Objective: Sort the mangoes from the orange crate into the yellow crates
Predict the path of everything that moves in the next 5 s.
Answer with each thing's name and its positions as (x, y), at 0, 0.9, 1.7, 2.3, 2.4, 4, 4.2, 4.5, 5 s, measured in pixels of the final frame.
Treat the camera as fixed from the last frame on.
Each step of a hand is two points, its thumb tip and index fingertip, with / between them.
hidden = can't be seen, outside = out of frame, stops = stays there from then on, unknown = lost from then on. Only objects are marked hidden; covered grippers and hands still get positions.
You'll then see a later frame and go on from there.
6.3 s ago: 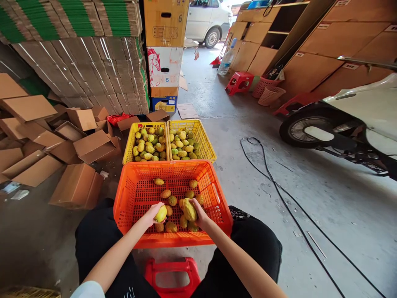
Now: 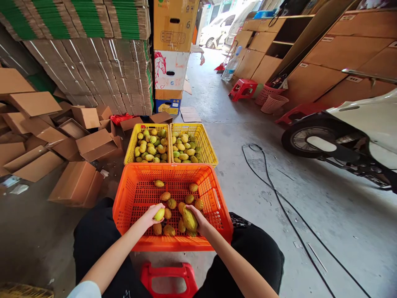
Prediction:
large yellow-green mango: (189, 219) (189, 216) (189, 212) (190, 212) (191, 211) (187, 218) (187, 217) (187, 216) (187, 219)

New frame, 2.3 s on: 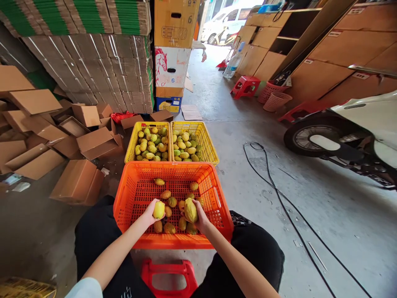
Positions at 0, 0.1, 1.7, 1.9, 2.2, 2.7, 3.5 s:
left hand: (160, 200)/(162, 203) (159, 203)/(162, 203) (166, 205)/(160, 206) (163, 202)/(160, 206) (160, 202)/(164, 207) (169, 206)/(162, 206) (162, 203)/(165, 208)
right hand: (191, 200)/(186, 202) (192, 199)/(186, 201) (182, 205)/(183, 207) (184, 204)/(183, 207) (185, 204)/(183, 207) (182, 205)/(180, 209) (188, 201)/(182, 206)

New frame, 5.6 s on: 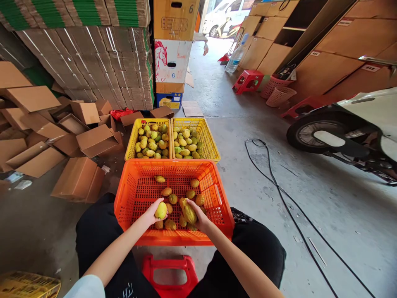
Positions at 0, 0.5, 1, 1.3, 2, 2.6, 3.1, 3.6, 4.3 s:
left hand: (164, 199)/(164, 204) (160, 200)/(162, 204) (159, 198)/(163, 203) (165, 197)/(162, 201) (160, 199)/(159, 202) (164, 199)/(163, 203) (172, 204)/(167, 205) (159, 197)/(163, 202) (161, 200)/(164, 203)

